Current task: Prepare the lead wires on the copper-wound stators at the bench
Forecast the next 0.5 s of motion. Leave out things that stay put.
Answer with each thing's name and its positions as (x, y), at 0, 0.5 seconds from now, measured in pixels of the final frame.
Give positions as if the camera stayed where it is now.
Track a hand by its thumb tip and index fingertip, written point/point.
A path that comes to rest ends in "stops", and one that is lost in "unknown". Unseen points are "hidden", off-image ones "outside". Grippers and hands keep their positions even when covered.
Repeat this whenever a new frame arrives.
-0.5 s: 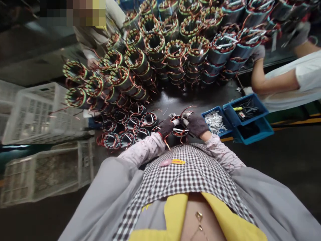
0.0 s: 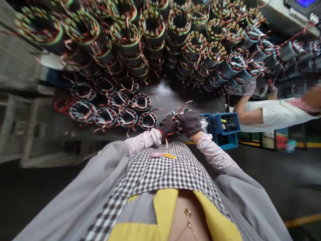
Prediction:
right hand: (182, 118)/(183, 119) (194, 117)/(193, 114)

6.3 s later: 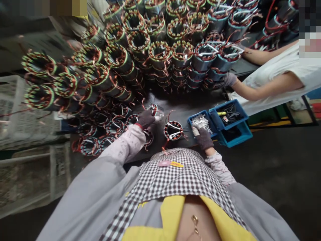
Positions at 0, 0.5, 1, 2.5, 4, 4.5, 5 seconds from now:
copper-wound stator with white sleeves: (174, 131) (172, 131) (173, 130) (171, 130) (172, 130) (165, 114) (158, 101)
left hand: (159, 119)/(156, 118) (172, 138)/(172, 131) (177, 140)/(173, 135) (170, 131)/(173, 128) (186, 139)/(184, 139) unknown
right hand: (193, 128)/(190, 126) (176, 126)/(175, 125) (173, 127)/(175, 125) (171, 129)/(169, 124) (173, 120)/(172, 119) (191, 127)/(189, 129) (174, 130)/(174, 126)

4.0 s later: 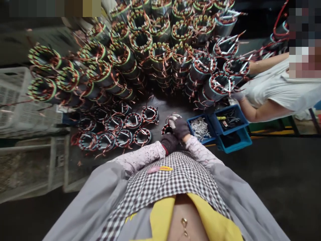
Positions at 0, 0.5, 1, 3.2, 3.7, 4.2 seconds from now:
copper-wound stator with white sleeves: (170, 131) (164, 114) (159, 100) stops
right hand: (172, 121)/(171, 120) (190, 129)/(188, 131) (172, 131)/(173, 127) (175, 132)/(174, 132) (175, 135)/(173, 132) (175, 136)/(173, 133)

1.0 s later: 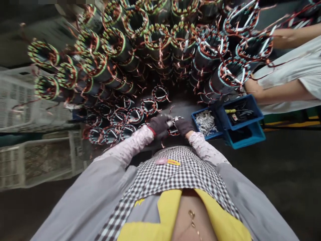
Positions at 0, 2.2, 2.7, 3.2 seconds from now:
copper-wound stator with white sleeves: (174, 127) (176, 132) stops

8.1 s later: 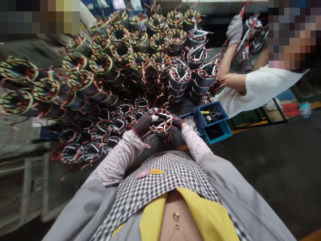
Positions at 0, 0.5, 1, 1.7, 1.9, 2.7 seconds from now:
stack of copper-wound stators: (161, 125) (153, 132) (164, 125) (162, 123) (160, 124) (160, 123)
left hand: (159, 117)/(162, 113) (142, 120)/(143, 117) (167, 137)/(164, 129) (168, 130)/(162, 126) (160, 132)/(160, 127) (158, 133)/(159, 128)

